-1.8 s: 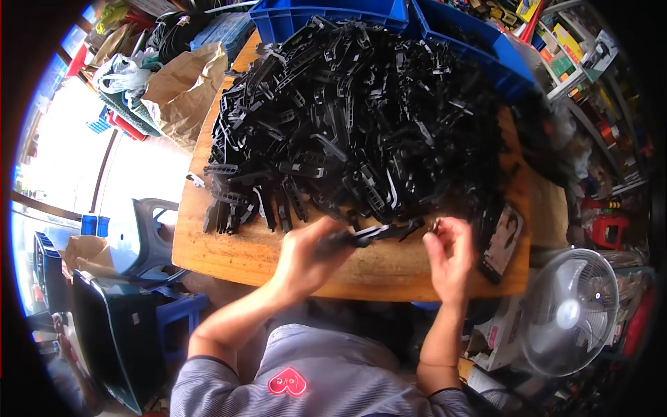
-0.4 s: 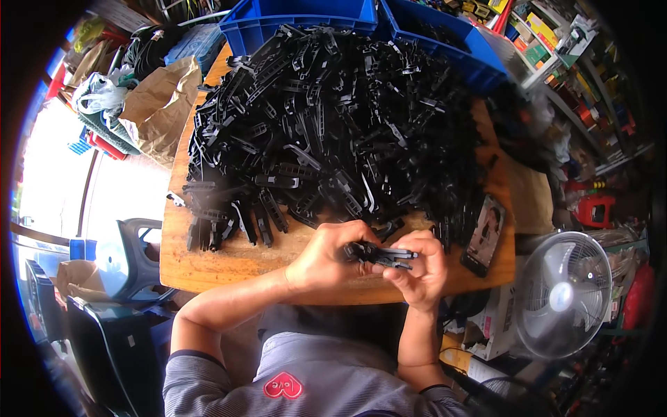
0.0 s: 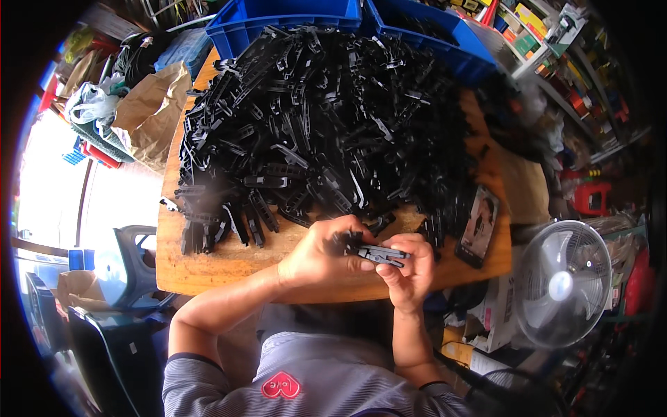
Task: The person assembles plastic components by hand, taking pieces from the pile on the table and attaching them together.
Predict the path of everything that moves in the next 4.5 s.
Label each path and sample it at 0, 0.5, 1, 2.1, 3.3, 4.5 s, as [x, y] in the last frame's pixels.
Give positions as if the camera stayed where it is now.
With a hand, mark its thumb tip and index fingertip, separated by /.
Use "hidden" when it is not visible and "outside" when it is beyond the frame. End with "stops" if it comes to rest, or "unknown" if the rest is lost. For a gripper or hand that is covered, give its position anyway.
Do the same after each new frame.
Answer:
bunch of black plastic clips: [370, 251] [357, 251] outside hidden hidden hidden
bunch of black plastic clips: hidden hidden hidden [297, 225] [376, 245] [301, 239]
small black plastic lever piece: hidden hidden [408, 230] [378, 269] [396, 249] hidden
left hand: [373, 269]/[368, 244] [359, 273]/[364, 251] outside [292, 245]/[307, 233] [379, 266]/[362, 248] [306, 238]/[306, 228]
right hand: [376, 269]/[395, 246] [383, 267]/[403, 244] [382, 248]/[387, 233] [373, 274]/[376, 257] [383, 262]/[394, 232] [400, 240]/[402, 226]

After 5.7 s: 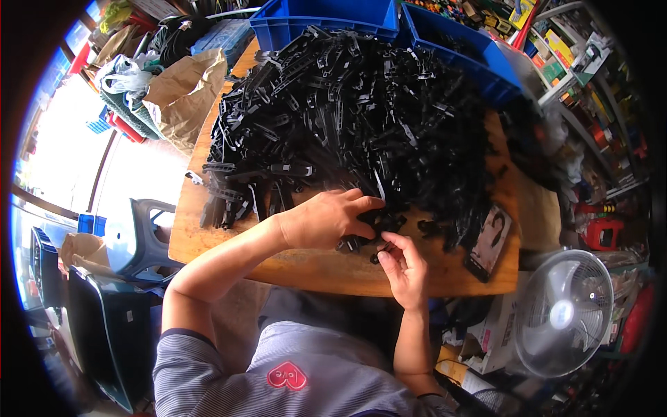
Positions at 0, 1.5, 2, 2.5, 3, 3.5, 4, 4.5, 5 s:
bunch of black plastic clips: [352, 241] [380, 240] [380, 242] [381, 253] [276, 228] [328, 217] [374, 236] [379, 252] [384, 260]
small black plastic lever piece: [381, 251] [398, 246] [401, 249] [400, 261] hidden hidden hidden hidden hidden
small black plastic lever piece: [428, 226] [428, 226] [428, 226] [428, 226] [427, 226] [405, 250] [404, 252] [404, 258] [405, 262]
left hand: [337, 235]/[373, 236] [372, 256]/[381, 233] [370, 260]/[379, 237] [368, 270]/[379, 246] [300, 242]/[298, 232] [347, 237]/[345, 222] [374, 252]/[377, 241] [372, 268]/[380, 243] [379, 277]/[381, 252]
right hand: [380, 254]/[384, 235] [392, 249]/[404, 235] [389, 250]/[407, 230] [380, 269]/[406, 248] [424, 236]/[427, 224] [392, 252]/[406, 237] [396, 263]/[407, 248] [389, 267]/[407, 252] [387, 271]/[407, 253]

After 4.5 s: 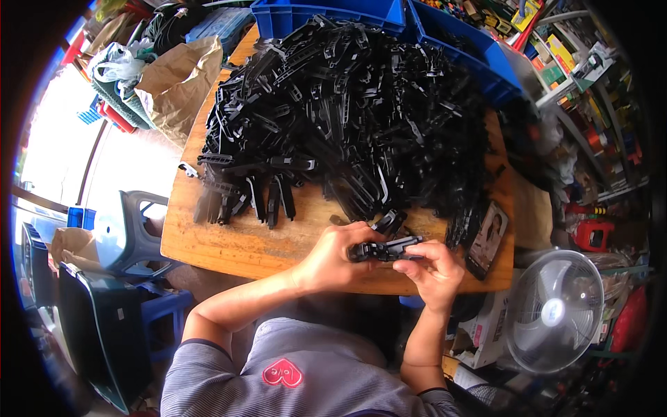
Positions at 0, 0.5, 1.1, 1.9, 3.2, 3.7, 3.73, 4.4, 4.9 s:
bunch of black plastic clips: [381, 250] [386, 257] [384, 273] [377, 237] hidden hidden hidden hidden hidden
bunch of black plastic clips: hidden hidden hidden hidden [378, 243] [372, 226] [373, 226] [393, 252] [396, 272]
small black plastic lever piece: [409, 256] [409, 260] [405, 273] hidden hidden hidden hidden hidden hidden
small black plastic lever piece: hidden hidden hidden hidden [388, 252] [408, 266] [407, 265] [405, 261] [402, 276]
left hand: [374, 266]/[383, 240] [381, 275]/[383, 250] [378, 287]/[381, 265] [384, 253]/[389, 233] [370, 262]/[388, 238] [374, 251]/[387, 204] [375, 251]/[388, 206] [392, 275]/[371, 259] [393, 293]/[370, 276]
right hand: [392, 265]/[411, 250] [390, 269]/[410, 251] [388, 285]/[408, 258] [390, 267]/[406, 244] [379, 255]/[388, 244] [411, 272]/[425, 253] [410, 273]/[425, 253] [394, 270]/[413, 249] [390, 287]/[405, 259]

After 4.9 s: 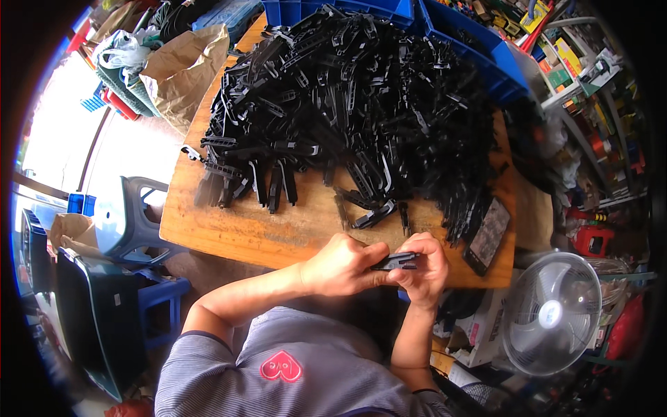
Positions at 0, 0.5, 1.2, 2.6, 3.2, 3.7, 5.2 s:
bunch of black plastic clips: [396, 262] [376, 277] [340, 202] [392, 244] [385, 251] [390, 262] [359, 217]
small black plastic lever piece: [404, 216] [404, 216] [415, 225] [414, 257] [407, 256] [406, 263] hidden
left hand: [393, 283]/[370, 265] [367, 288]/[376, 266] [341, 209]/[351, 195] [380, 259]/[390, 235] [369, 269]/[383, 246] [367, 274]/[383, 253] [372, 236]/[370, 222]
right hand: [390, 276]/[406, 248] [361, 287]/[380, 267] [416, 241]/[421, 230] [410, 266]/[415, 251] [391, 262]/[404, 244] [389, 268]/[405, 251] [398, 251]/[403, 240]

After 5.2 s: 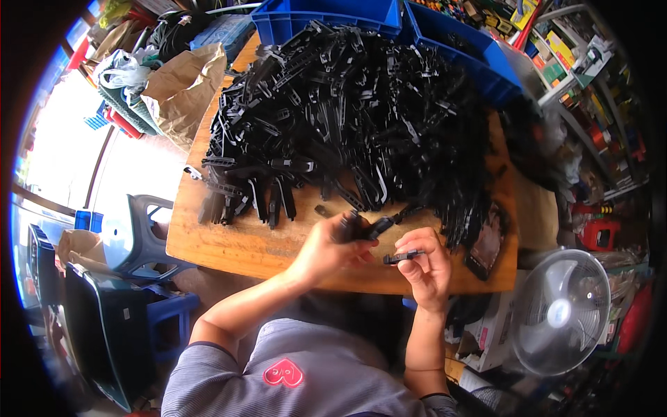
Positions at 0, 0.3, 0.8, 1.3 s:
bunch of black plastic clips: [356, 228] [385, 249] [384, 255] [390, 273]
small black plastic lever piece: [402, 256] [412, 254] [408, 263] [410, 274]
left hand: [370, 246]/[368, 232] [386, 264]/[384, 242] [383, 270]/[378, 250] [380, 285]/[383, 265]
right hand: [395, 259]/[400, 248] [401, 263]/[406, 249] [387, 272]/[398, 235] [388, 285]/[405, 260]

